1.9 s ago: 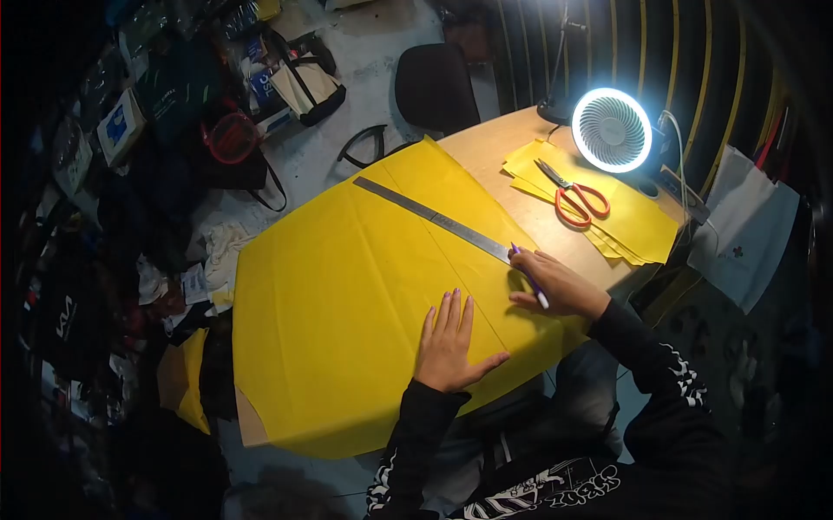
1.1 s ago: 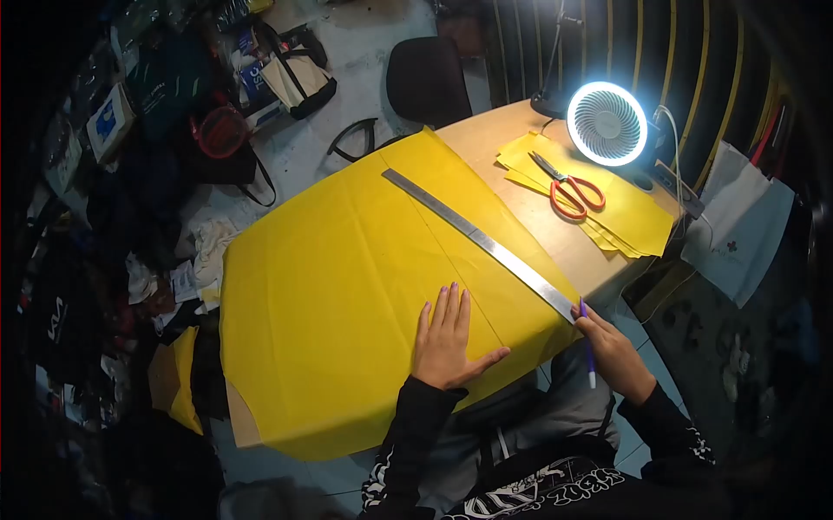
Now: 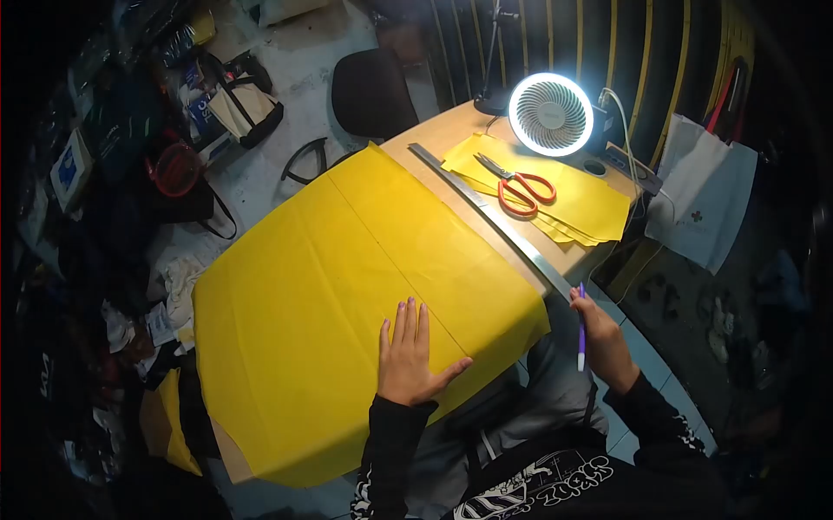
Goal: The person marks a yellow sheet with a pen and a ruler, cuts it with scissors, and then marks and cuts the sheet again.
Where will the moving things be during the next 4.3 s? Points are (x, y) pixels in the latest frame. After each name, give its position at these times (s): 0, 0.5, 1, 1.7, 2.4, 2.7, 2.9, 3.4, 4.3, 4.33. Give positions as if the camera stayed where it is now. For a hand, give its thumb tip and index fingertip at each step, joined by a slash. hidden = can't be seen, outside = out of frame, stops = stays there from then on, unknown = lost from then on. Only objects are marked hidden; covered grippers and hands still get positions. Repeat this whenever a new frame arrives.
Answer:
long steel ruler: (496, 220) (487, 207) (504, 236) stops
purple pen: (582, 328) (561, 282) (468, 215) (466, 224) stops
red-handled scissors: (514, 183) (514, 183) (514, 183) (511, 181) (607, 357) (595, 439) (578, 453) (538, 433) (529, 429) (529, 430)
large yellow sheet: (354, 312) (354, 312) (354, 312) (354, 312) (354, 312) (354, 312) (370, 326) (377, 329) stops
right hand: (583, 320)/(578, 303) (560, 284)/(551, 262) (475, 212)/(461, 205) (521, 194)/(526, 182) (599, 380)/(595, 352) (591, 466)/(588, 446) (568, 473)/(576, 457) (536, 461)/(542, 444) (526, 448)/(534, 445) (526, 448)/(534, 445)

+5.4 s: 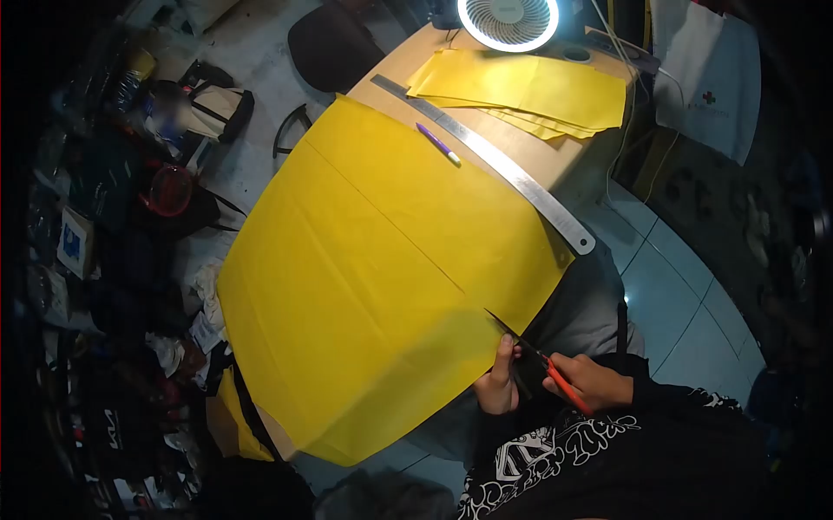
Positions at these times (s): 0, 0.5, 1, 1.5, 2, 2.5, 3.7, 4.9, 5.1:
red-handled scissors: (545, 364) (542, 360) (540, 354) (540, 352) (535, 348) (533, 348) (528, 346) stops
large yellow sheet: (374, 278) (372, 278) (372, 278) (368, 278) (359, 284) stops
left hand: (507, 338)/(498, 334) (508, 340)/(502, 337) (510, 342)/(504, 338) (511, 340)/(509, 340) (512, 341)/(510, 341) (511, 340)/(509, 341) (511, 344)/(512, 346) (513, 351)/(516, 353) (513, 354)/(516, 354)
right hand: (544, 385)/(556, 378) (541, 379)/(553, 374) (537, 377)/(553, 369) (535, 374)/(549, 367) (532, 371)/(545, 363) (529, 370)/(545, 365) (522, 367)/(537, 365) stops

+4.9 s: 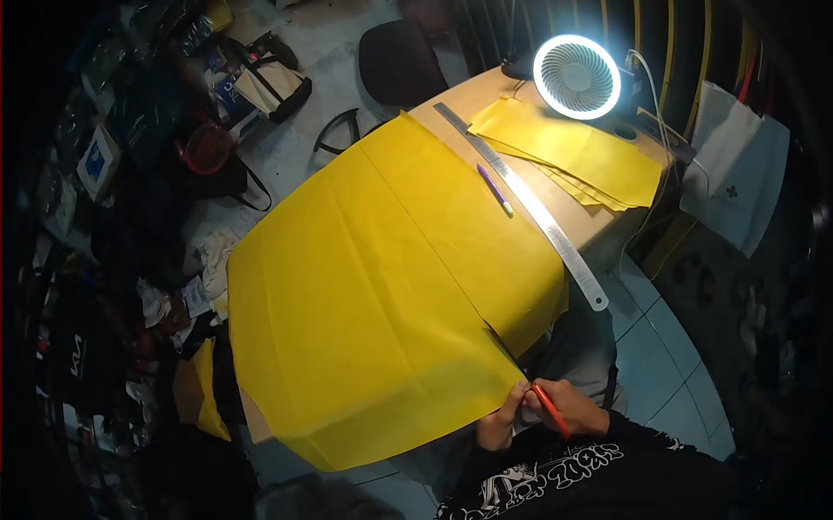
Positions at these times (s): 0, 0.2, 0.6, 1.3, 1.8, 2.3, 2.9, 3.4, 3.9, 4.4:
red-handled scissors: (530, 381) (528, 381) (529, 382) (525, 379) (525, 377) (522, 377) (518, 374) (518, 373) (514, 370) (513, 368)
large yellow sheet: (387, 290) (390, 289) (395, 288) (395, 289) (378, 295) (363, 302) (361, 303) stops
left hand: (521, 385)/(522, 387) (520, 388)/(522, 388) (512, 390)/(517, 387) (491, 388)/(485, 375) (492, 389)/(484, 376) (489, 387)/(487, 378) (491, 390)/(489, 381) (492, 392)/(489, 381) stops
right hand: (524, 397)/(533, 404) (523, 397)/(532, 402) (525, 396)/(538, 404) (518, 392)/(533, 405) (517, 391)/(531, 403) (515, 389)/(527, 406) (510, 385)/(527, 400) (509, 385)/(525, 402) (505, 380)/(523, 398) (502, 380)/(519, 395)

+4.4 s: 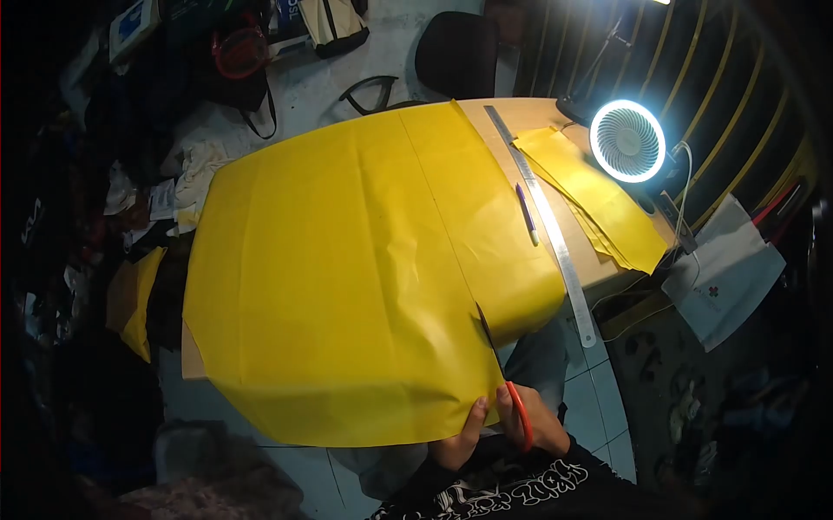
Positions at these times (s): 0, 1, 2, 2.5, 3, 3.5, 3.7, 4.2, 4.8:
red-handled scissors: (506, 378) (505, 371) (501, 365) (501, 364) (500, 358) (499, 355) (498, 353) (497, 350) (497, 346)
right hand: (498, 387)/(501, 407) (498, 376)/(498, 399) (494, 369)/(495, 391) (495, 368)/(497, 392) (493, 361)/(495, 386) (492, 358)/(493, 384) (492, 356)/(492, 382) (489, 353)/(491, 382) (490, 348)/(491, 376)

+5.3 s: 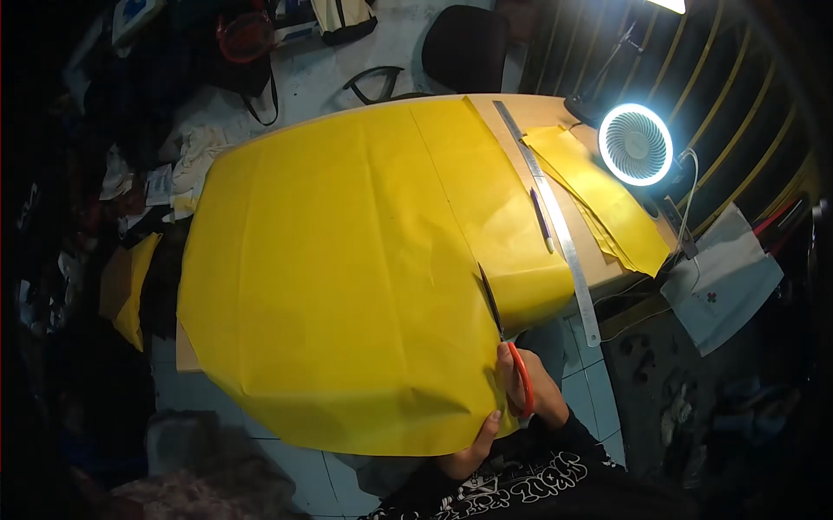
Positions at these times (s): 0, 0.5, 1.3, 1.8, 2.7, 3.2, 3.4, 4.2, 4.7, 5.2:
red-handled scissors: (508, 341) (506, 335) (504, 328) (504, 327) (502, 321) (502, 320) (502, 321) (499, 318) stops
large yellow sheet: (366, 272) (364, 273) (363, 276) (363, 277) (361, 279) (360, 281) (358, 282) (357, 279) (352, 280) (350, 281)
left hand: (494, 415)/(490, 404) (495, 418)/(490, 404) (496, 422)/(493, 412) (493, 423)/(490, 410) (496, 426)/(492, 412) (497, 431)/(491, 415) (495, 433)/(489, 417) (494, 435)/(488, 419) (491, 438)/(485, 422) (492, 442)/(482, 425)
right hand: (503, 342)/(501, 372) (502, 335)/(506, 367) (498, 330)/(503, 362) (498, 327)/(501, 359) (495, 322)/(505, 354) (495, 320)/(503, 354) (494, 320)/(501, 354) (491, 317)/(498, 351) stops

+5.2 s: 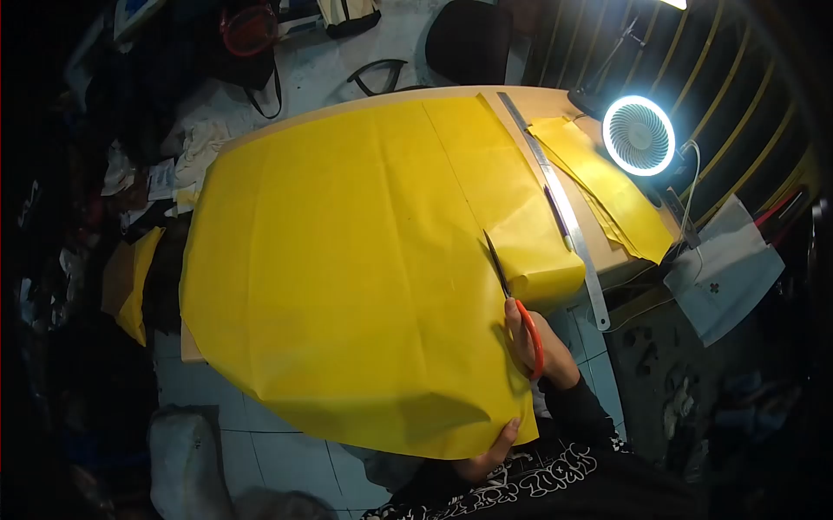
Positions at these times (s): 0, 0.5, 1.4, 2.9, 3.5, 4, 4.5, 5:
red-handled scissors: (514, 302) (512, 300) (508, 297) (504, 295) (502, 292) stops
large yellow sheet: (374, 270) (369, 271) (365, 272) (358, 275) (352, 274) (348, 276) stops
left hand: (513, 423)/(504, 407) (511, 428)/(496, 405) (509, 437)/(498, 421) (508, 454)/(504, 447) (503, 461)/(498, 451) (501, 466)/(498, 456) stops
right hand: (508, 299)/(512, 333) (505, 297)/(510, 331) (504, 292)/(501, 328) (496, 291)/(501, 326) (494, 288)/(500, 330) stops

